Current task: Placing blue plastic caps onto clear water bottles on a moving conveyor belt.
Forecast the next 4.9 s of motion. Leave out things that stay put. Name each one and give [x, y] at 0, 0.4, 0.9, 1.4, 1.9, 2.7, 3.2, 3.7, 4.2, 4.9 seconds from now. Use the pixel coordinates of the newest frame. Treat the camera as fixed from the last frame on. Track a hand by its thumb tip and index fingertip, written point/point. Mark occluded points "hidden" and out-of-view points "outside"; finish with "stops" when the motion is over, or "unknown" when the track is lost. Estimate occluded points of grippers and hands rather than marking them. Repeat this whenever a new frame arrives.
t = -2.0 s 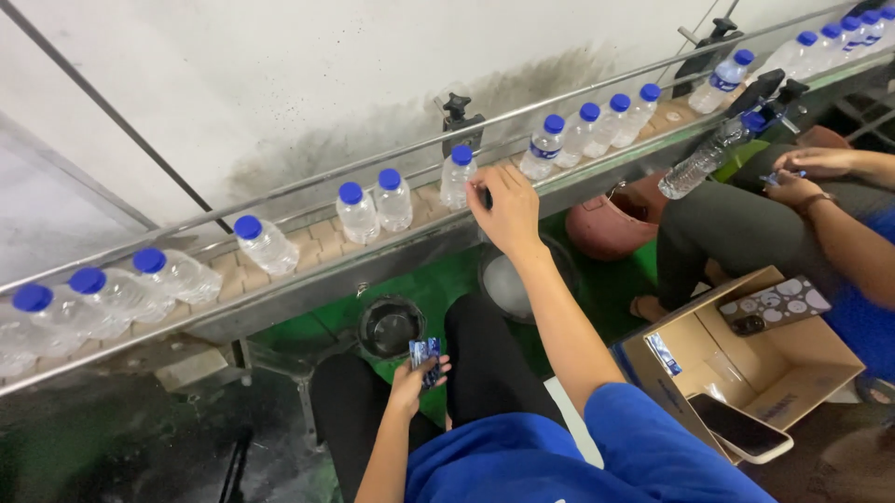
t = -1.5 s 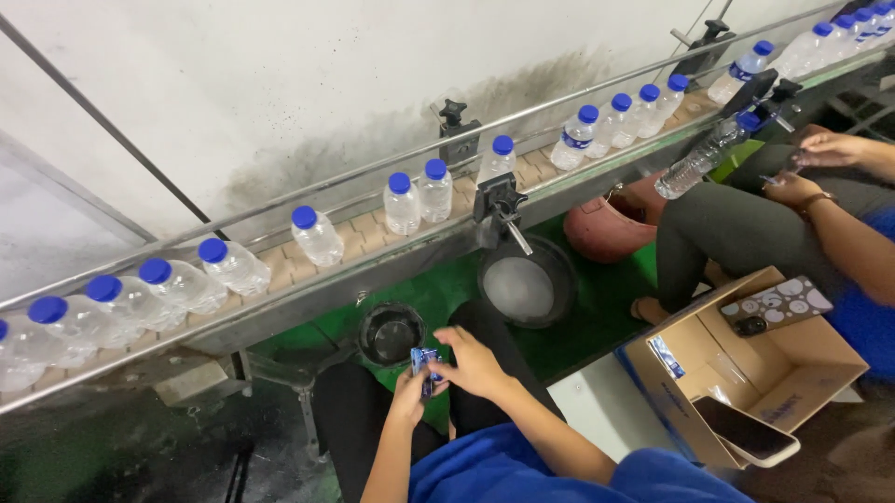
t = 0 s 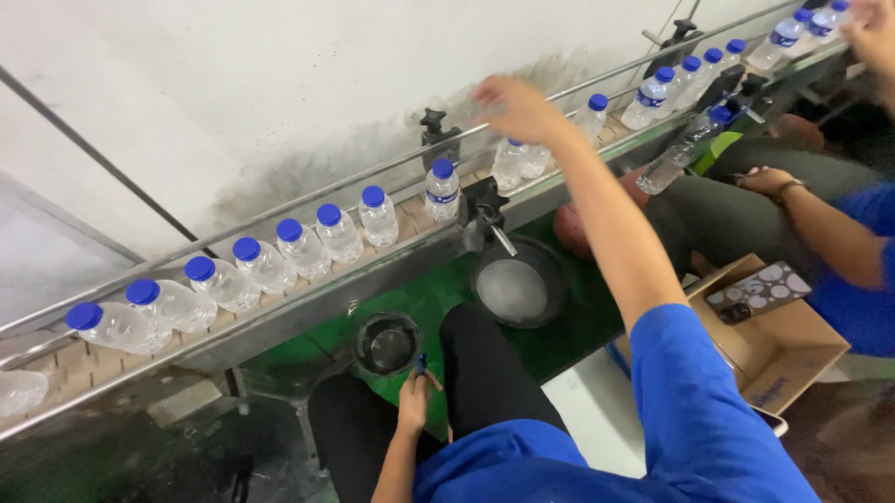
stack of blue label sleeves: [421, 365] [410, 362] [410, 322] [360, 336] [301, 279] [404, 351] [404, 373] [412, 382] stops
clear water bottle with blue cap: [534, 158] [576, 116] [434, 311] [382, 325] [305, 260] [644, 113] stops
blue label sleeve: hidden hidden hidden hidden hidden hidden hidden [389, 282] [380, 197] [574, 142]
left hand: [424, 377]/[437, 386] [419, 369]/[431, 367] [479, 363]/[444, 295] [409, 355]/[385, 329] [326, 286]/[289, 263] [418, 350]/[425, 336] [421, 362]/[425, 362] [428, 374]/[432, 386] [425, 377]/[424, 388] [419, 368]/[420, 366]
right hand: [476, 122]/[471, 100] [575, 102]/[582, 81] [435, 302]/[414, 269] [391, 283]/[404, 280] [321, 214]/[355, 233] [382, 277]/[386, 265] [426, 371]/[423, 362] [402, 289]/[403, 282] [391, 214]/[389, 192] [410, 298]/[405, 295]

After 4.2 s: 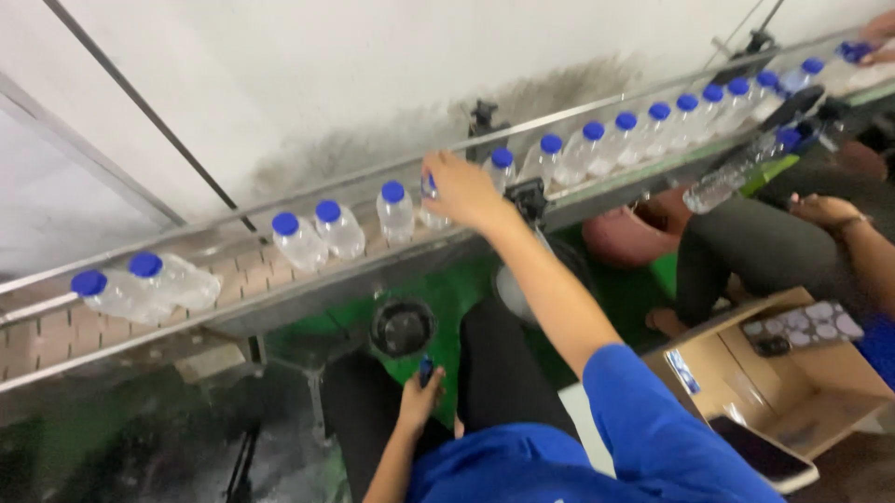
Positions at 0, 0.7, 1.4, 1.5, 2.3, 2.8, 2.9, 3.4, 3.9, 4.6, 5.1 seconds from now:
blue label sleeve: [429, 186] [651, 150] [651, 150] [651, 150] [651, 150] [651, 150] [651, 150] [651, 150] [651, 150] hidden hidden
blue label sleeve: hidden hidden [429, 349] [418, 314] [417, 215] [547, 198] stops
blue label sleeve: hidden hidden hidden hidden hidden hidden hidden hidden hidden [404, 280] [405, 203]
left hand: [440, 367]/[438, 377] [435, 358]/[437, 355] [428, 351]/[436, 360] [423, 343]/[444, 361] [432, 349]/[444, 365] [432, 368]/[441, 366] [430, 369]/[436, 365] [433, 366]/[429, 362] [430, 360]/[429, 363] [418, 350]/[436, 364] [425, 355]/[438, 365]
right hand: [427, 201]/[427, 178] [437, 288]/[432, 285] [431, 337]/[432, 335] [416, 304]/[418, 301] [420, 227]/[403, 189] [432, 290]/[425, 289] [440, 348]/[437, 340] [437, 363]/[431, 356] [430, 354]/[424, 348] [408, 288]/[411, 280] [412, 208]/[399, 191]

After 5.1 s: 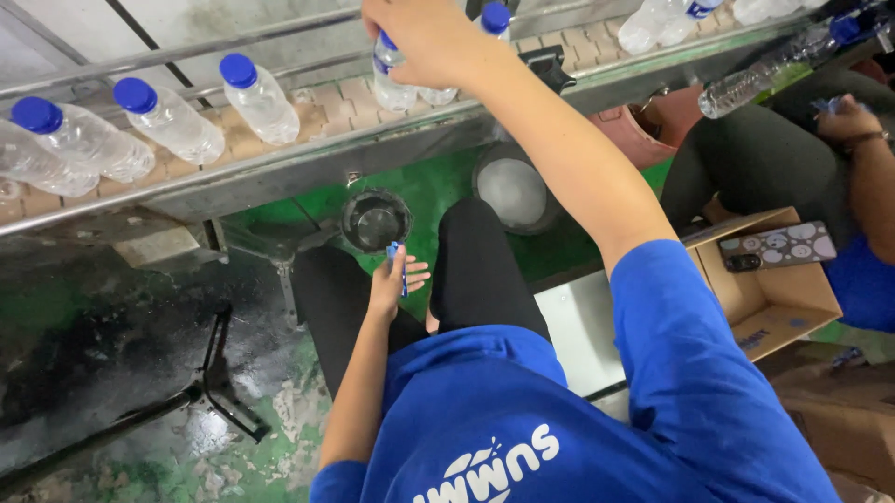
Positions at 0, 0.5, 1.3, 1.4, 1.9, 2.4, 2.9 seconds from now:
blue label sleeve: [387, 59] [441, 57] [541, 37] [541, 37] hidden hidden hidden
left hand: [402, 248]/[415, 259] [407, 258]/[416, 259] [419, 258]/[411, 259] [411, 254]/[404, 257] [400, 244]/[410, 258] stops
right hand: [397, 66]/[381, 37] [448, 75]/[453, 30] [404, 243]/[404, 238] [400, 254]/[400, 241] [405, 225]/[405, 219] [394, 134]/[391, 133] [432, 151]/[425, 147]

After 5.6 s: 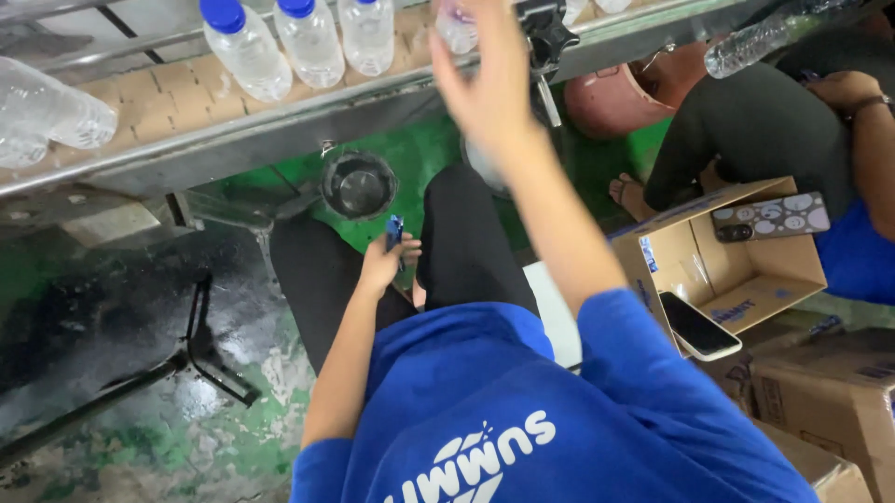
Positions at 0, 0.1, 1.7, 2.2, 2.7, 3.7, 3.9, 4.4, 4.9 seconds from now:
left hand: [402, 245]/[411, 239] [404, 248]/[408, 240] [395, 217]/[404, 232] [406, 230]/[405, 235] [397, 239]/[405, 235] [379, 215]/[403, 234] [384, 216]/[405, 235] [394, 223]/[405, 239] [404, 241]/[407, 234]

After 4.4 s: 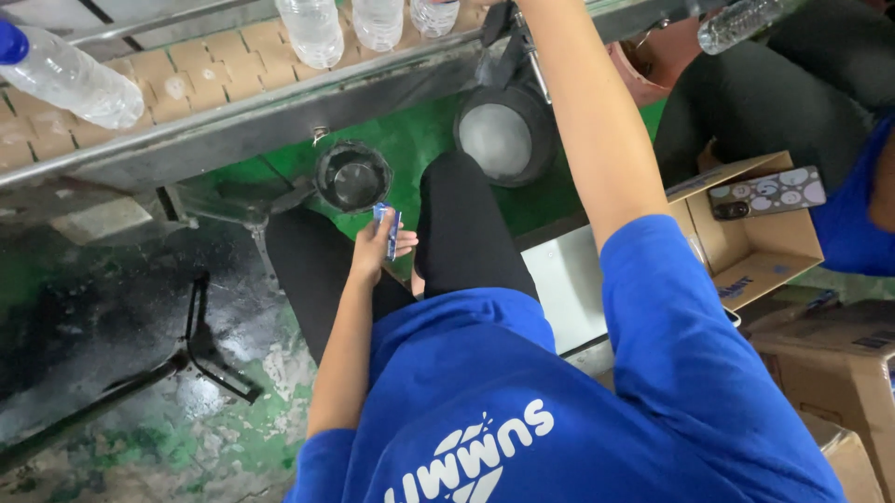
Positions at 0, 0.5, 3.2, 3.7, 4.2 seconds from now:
left hand: [389, 206]/[400, 223] [399, 225]/[402, 218] [395, 209]/[399, 216] [391, 206]/[394, 214] [386, 213]/[395, 216]

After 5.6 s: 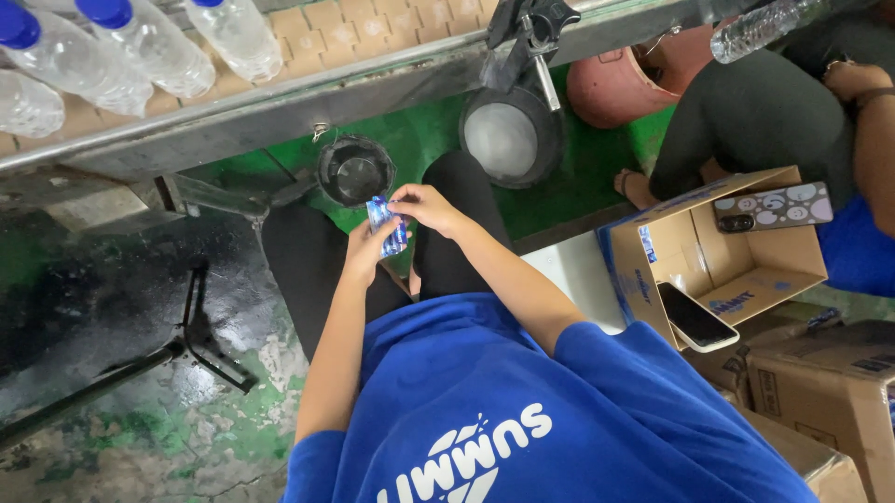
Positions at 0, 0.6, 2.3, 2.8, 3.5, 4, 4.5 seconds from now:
stack of blue label sleeves: [386, 226] [382, 224] [371, 222] [374, 224] [382, 230] [385, 231] [409, 271]
blue label sleeve: hidden hidden hidden hidden hidden [404, 221] [420, 98]
left hand: [406, 216]/[397, 216] [399, 219]/[392, 214] [388, 211]/[382, 213] [389, 216]/[382, 218] [391, 216]/[388, 227] [402, 218]/[397, 223] [428, 270]/[424, 269]

